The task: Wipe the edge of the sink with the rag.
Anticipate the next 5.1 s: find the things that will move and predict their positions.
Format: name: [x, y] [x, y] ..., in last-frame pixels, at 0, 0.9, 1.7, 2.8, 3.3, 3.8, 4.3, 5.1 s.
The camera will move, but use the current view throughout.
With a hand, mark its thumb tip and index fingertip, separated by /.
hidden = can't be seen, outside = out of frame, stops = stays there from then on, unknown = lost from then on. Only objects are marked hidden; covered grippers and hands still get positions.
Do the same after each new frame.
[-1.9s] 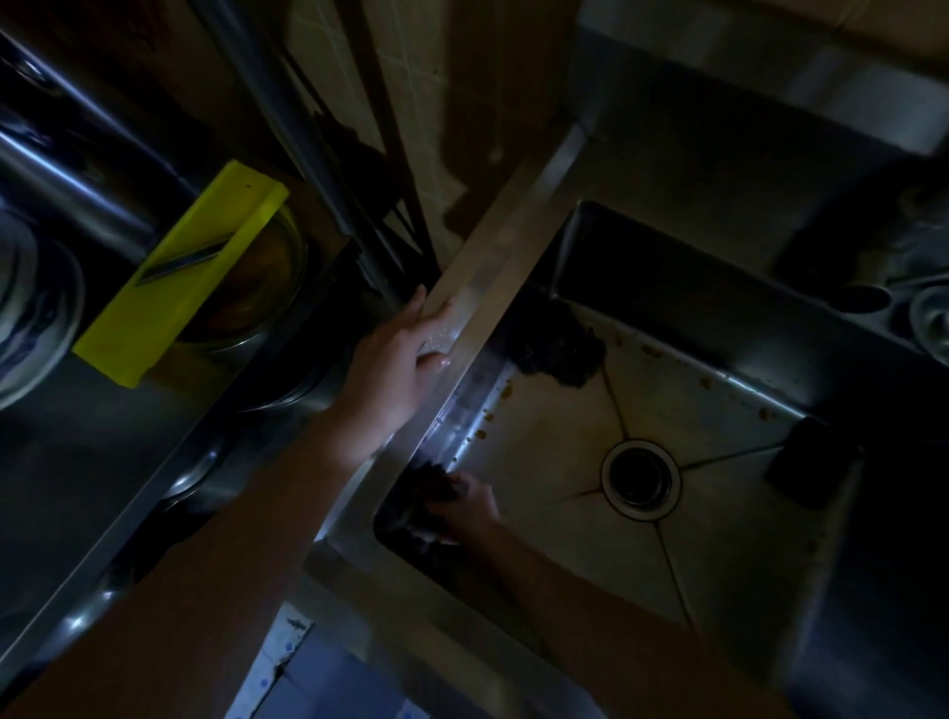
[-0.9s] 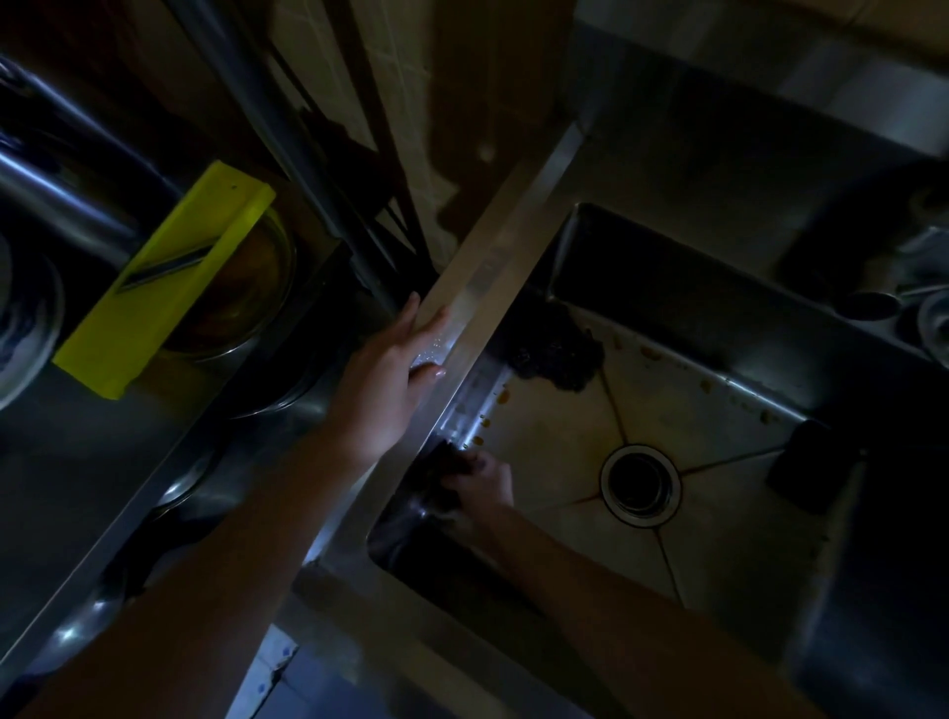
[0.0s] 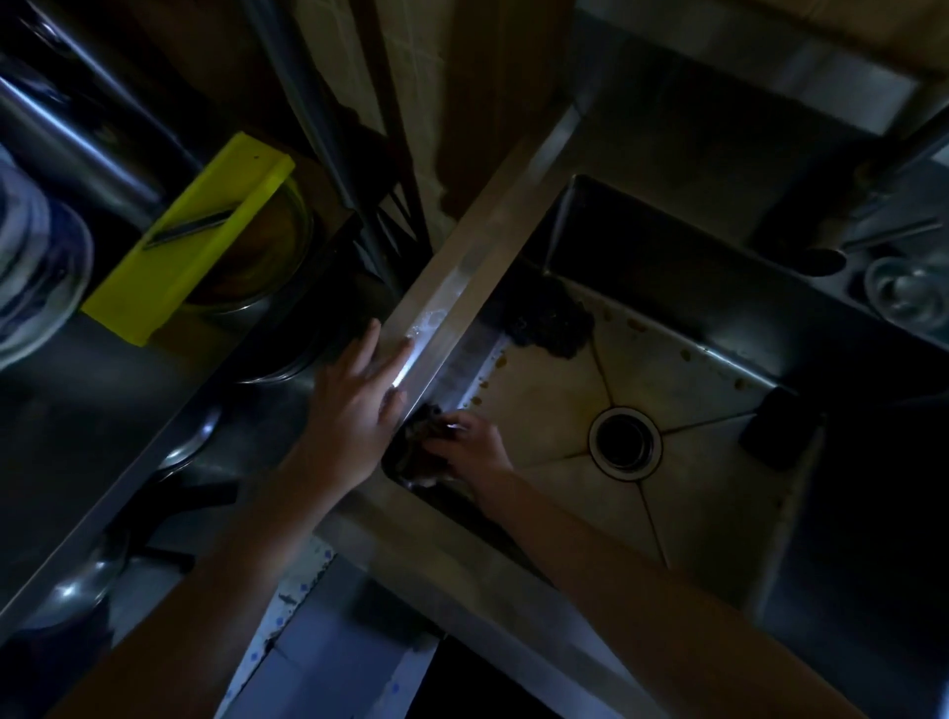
dark cleaning rag: [423, 449] [434, 466] [493, 506] [513, 529] [680, 639] [641, 612] [757, 677] [802, 661]
left hand: [400, 390]/[409, 343] [378, 496]/[371, 445] [432, 521]/[380, 470] [492, 568]/[443, 516] [536, 596]/[482, 539] [581, 654]/[534, 601] [644, 675]/[601, 606] [712, 711]/[628, 647]
right hand: [424, 448]/[428, 426] [448, 473]/[430, 458] [495, 525]/[486, 495] [518, 535]/[516, 549] [697, 663]/[669, 627] [642, 632]/[622, 596] [775, 692]/[751, 684] [817, 662]/[789, 648]

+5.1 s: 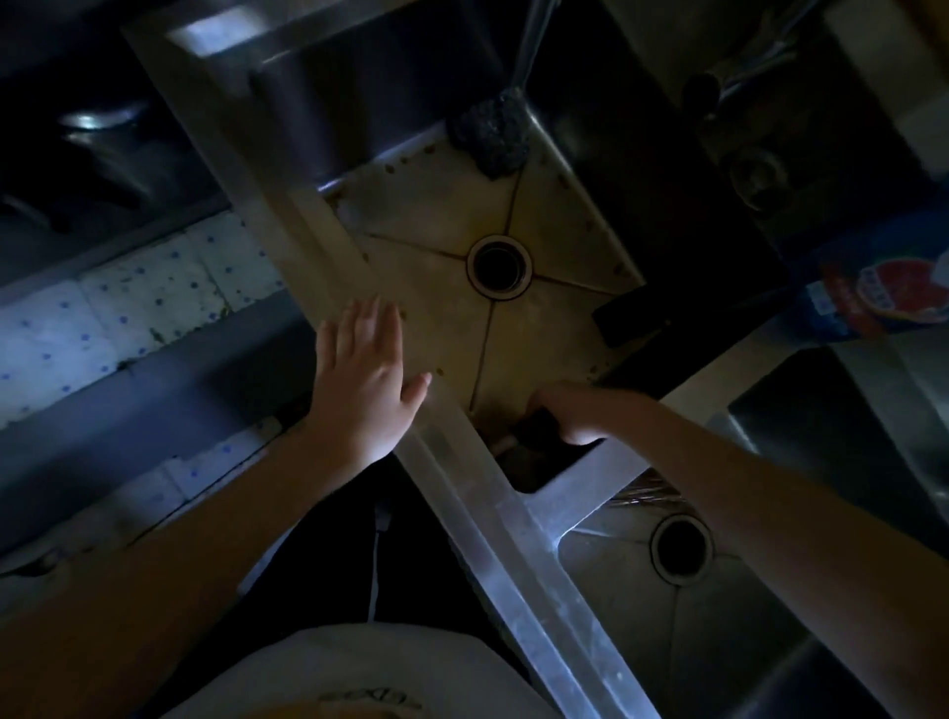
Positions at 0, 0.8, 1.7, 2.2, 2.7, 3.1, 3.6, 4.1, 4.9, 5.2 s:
dark cleaning rag: [531, 433] [528, 450] [559, 420] [536, 432] [643, 349] [620, 388] [682, 339] [596, 404] [551, 418] [609, 377]
left hand: [427, 373]/[386, 303] [472, 435]/[454, 370] [472, 438]/[452, 407] [473, 441]/[451, 412] [472, 443]/[453, 412] [482, 437]/[465, 406] [556, 458]/[538, 421] [571, 497]/[555, 445] [579, 471]/[555, 433] [503, 415]/[482, 387]
right hand: [540, 433]/[528, 425] [545, 439]/[514, 437] [563, 410]/[551, 406] [538, 430]/[530, 419] [653, 337]/[646, 333] [616, 381]/[609, 374] [681, 334]/[669, 333] [610, 391]/[591, 405] [555, 418]/[547, 425] [613, 374]/[601, 363]

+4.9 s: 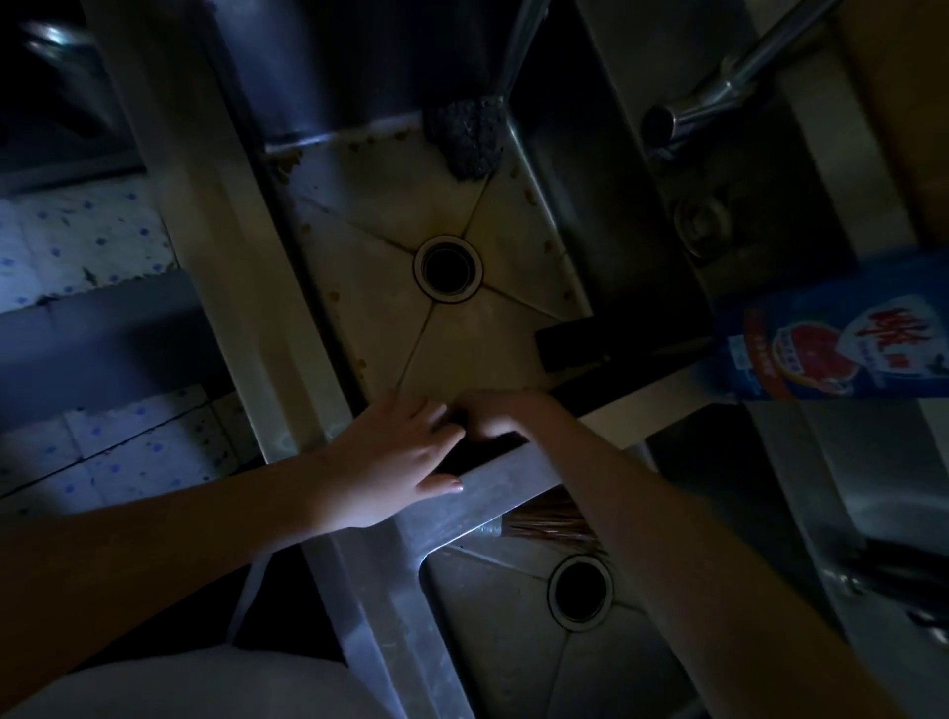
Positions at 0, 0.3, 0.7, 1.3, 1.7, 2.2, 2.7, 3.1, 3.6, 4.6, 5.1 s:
dark cleaning rag: [461, 430] [528, 398] [485, 422] [493, 391] [510, 292] [489, 188] [556, 180] [588, 169] [546, 84] [560, 139] [614, 268]
left hand: [457, 486]/[445, 441] [387, 411]/[377, 379] [297, 326]/[321, 305] [316, 175]/[346, 163] [353, 66]/[378, 52] outside outside outside outside [551, 38]/[604, 25] [555, 80]/[614, 67]
right hand: [464, 430]/[456, 437] [530, 394]/[523, 383] [496, 416]/[486, 406] [499, 401]/[488, 395] [509, 314]/[519, 296] [476, 203]/[501, 197] [544, 176]/[567, 188] [575, 163]/[595, 179] [536, 72]/[545, 84] [555, 132]/[558, 144] [614, 261]/[615, 270]

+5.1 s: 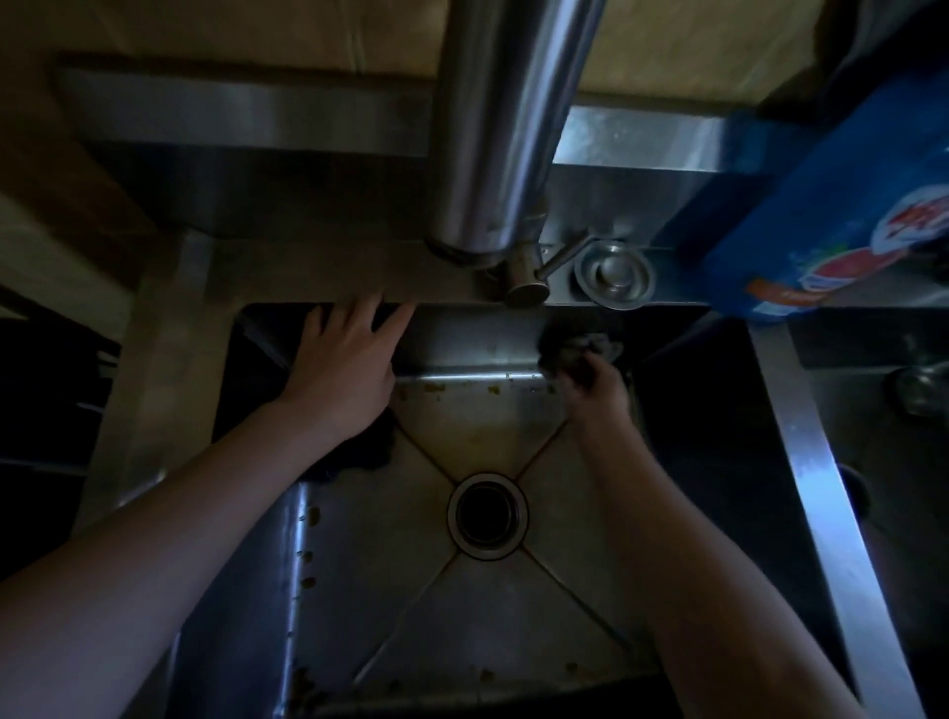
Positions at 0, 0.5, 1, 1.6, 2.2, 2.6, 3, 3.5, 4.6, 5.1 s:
dark cleaning rag: [578, 354] [546, 358] [536, 361] [457, 372] [551, 357] [391, 367] [542, 365] [387, 378] [438, 412] [523, 406]
left hand: [388, 360]/[407, 293] [382, 356]/[409, 288] [382, 351]/[411, 289] [378, 352]/[411, 286] [223, 395]/[223, 325] [227, 403]/[225, 334] [225, 401]/[218, 337] [228, 394]/[218, 335] stops
right hand: [577, 355]/[576, 351] [542, 359]/[537, 364] [534, 354]/[533, 349] [445, 377]/[448, 371] [549, 359]/[558, 365] [370, 386]/[380, 368] [535, 379]/[544, 374] [390, 408]/[373, 389] [441, 440]/[436, 412] [524, 429]/[525, 403]

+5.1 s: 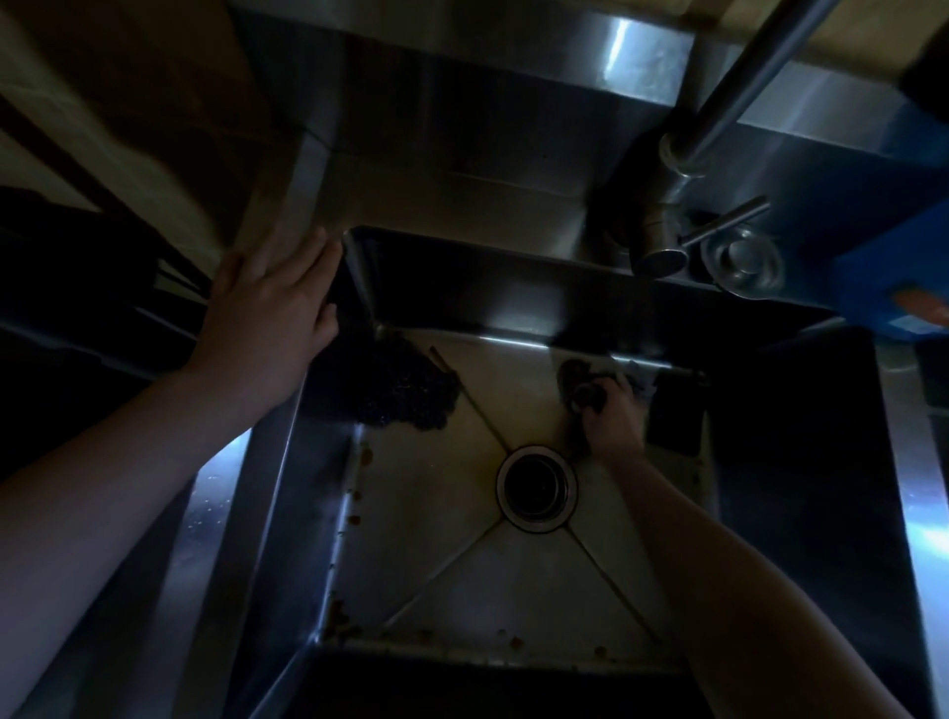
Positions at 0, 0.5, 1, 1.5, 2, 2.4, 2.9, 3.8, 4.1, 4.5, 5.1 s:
dark cleaning rag: [590, 385] [518, 429] [540, 404] [575, 390] [525, 419] [488, 424] [403, 486] [366, 503] [344, 541] [448, 650] [319, 607]
left hand: [324, 310]/[330, 246] [324, 312]/[331, 244] [324, 310]/[330, 239] [325, 311]/[329, 246] [305, 428]/[316, 354] [302, 414]/[325, 355] [277, 499]/[274, 419] [277, 493]/[278, 426] [272, 489]/[277, 421] [281, 590]/[258, 510] outside
right hand: [589, 409]/[592, 384] [539, 440]/[521, 430] [554, 433]/[539, 406] [581, 410]/[574, 388] [544, 429]/[529, 422] [505, 439]/[487, 435] [431, 509]/[402, 482] [400, 519]/[378, 478] [356, 570]/[343, 547] [458, 652]/[459, 633] [333, 614]/[343, 607]

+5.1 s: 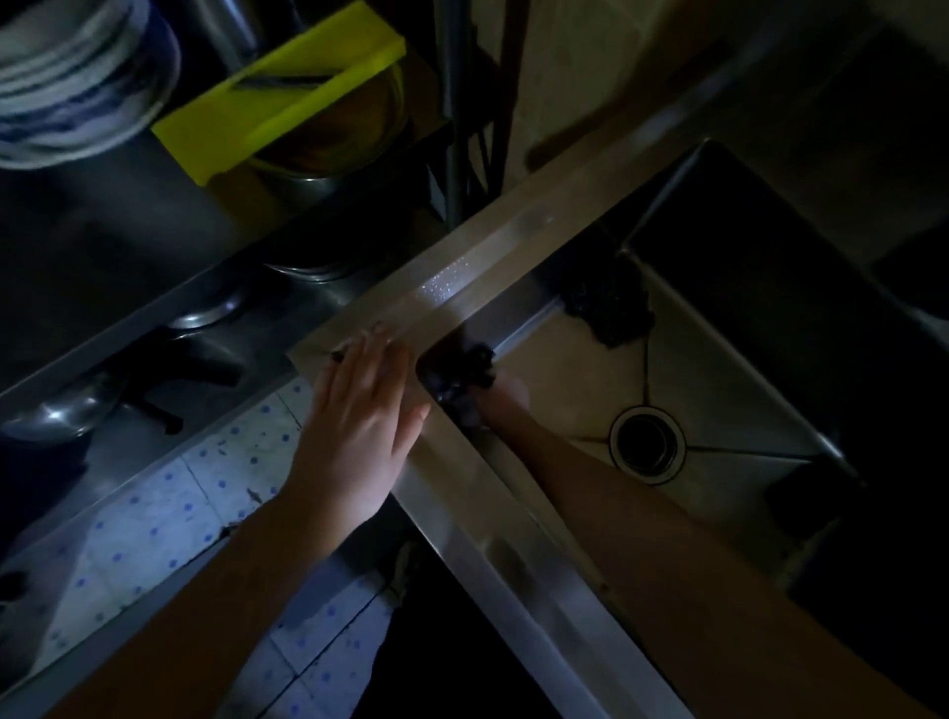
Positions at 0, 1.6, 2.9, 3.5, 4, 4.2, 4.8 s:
dark cleaning rag: [464, 375] [662, 631] [700, 667] [731, 611] [728, 595] [762, 560] [740, 573]
left hand: [417, 412]/[394, 352] [563, 609]/[517, 535] [660, 640]/[614, 563] [717, 600]/[700, 525] [746, 533]/[766, 488] [779, 488]/[812, 454] [902, 403]/outside
right hand: [471, 384]/[473, 390] [623, 579]/[615, 566] [691, 651]/[673, 636] [744, 615]/[736, 587] [746, 615]/[741, 576] [788, 580]/[789, 543] [757, 593]/[755, 567]

